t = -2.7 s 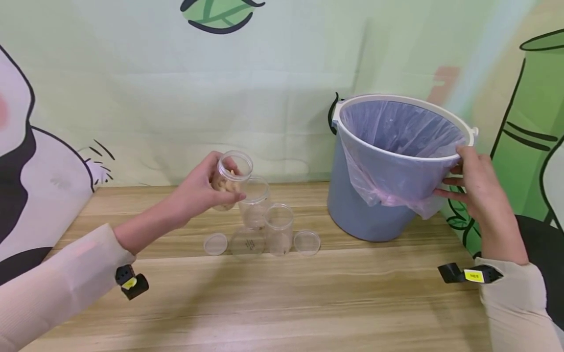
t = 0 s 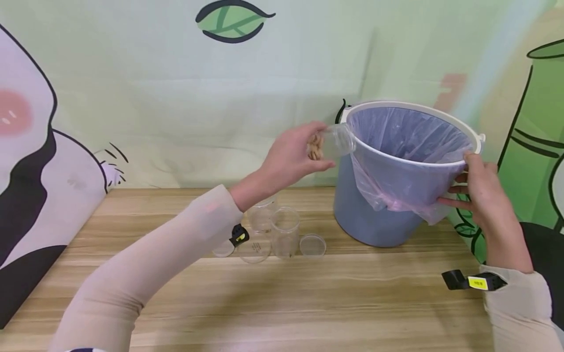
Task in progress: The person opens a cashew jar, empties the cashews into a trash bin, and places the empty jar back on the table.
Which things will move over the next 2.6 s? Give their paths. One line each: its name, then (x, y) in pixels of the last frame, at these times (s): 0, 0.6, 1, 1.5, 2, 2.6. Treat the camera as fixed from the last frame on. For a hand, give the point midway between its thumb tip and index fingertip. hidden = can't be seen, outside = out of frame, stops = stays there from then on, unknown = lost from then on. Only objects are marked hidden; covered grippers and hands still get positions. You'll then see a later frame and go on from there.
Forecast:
clear plastic cashew jar: (330, 143) (347, 125) (352, 122) (358, 118) (367, 121) (382, 124)
left hand: (325, 149) (334, 131) (336, 127) (337, 118) (347, 122) (360, 118)

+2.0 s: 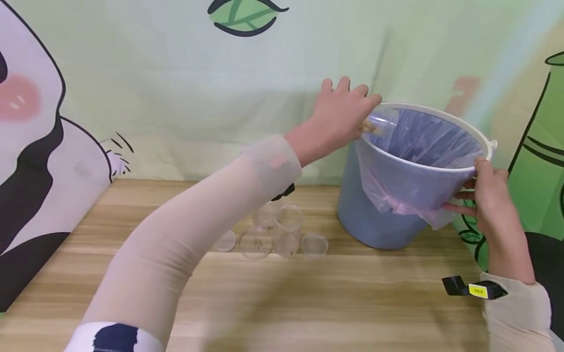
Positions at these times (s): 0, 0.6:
clear plastic cashew jar: (377, 122) (392, 125)
left hand: (356, 122) (370, 119)

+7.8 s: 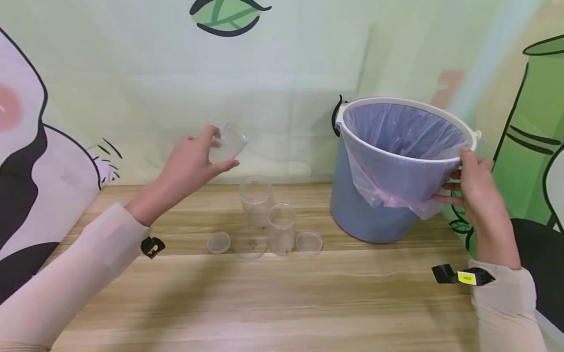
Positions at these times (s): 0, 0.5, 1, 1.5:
clear plastic cashew jar: (227, 144) (215, 186) (219, 202) (221, 205)
left hand: (230, 153) (223, 186) (226, 197) (228, 203)

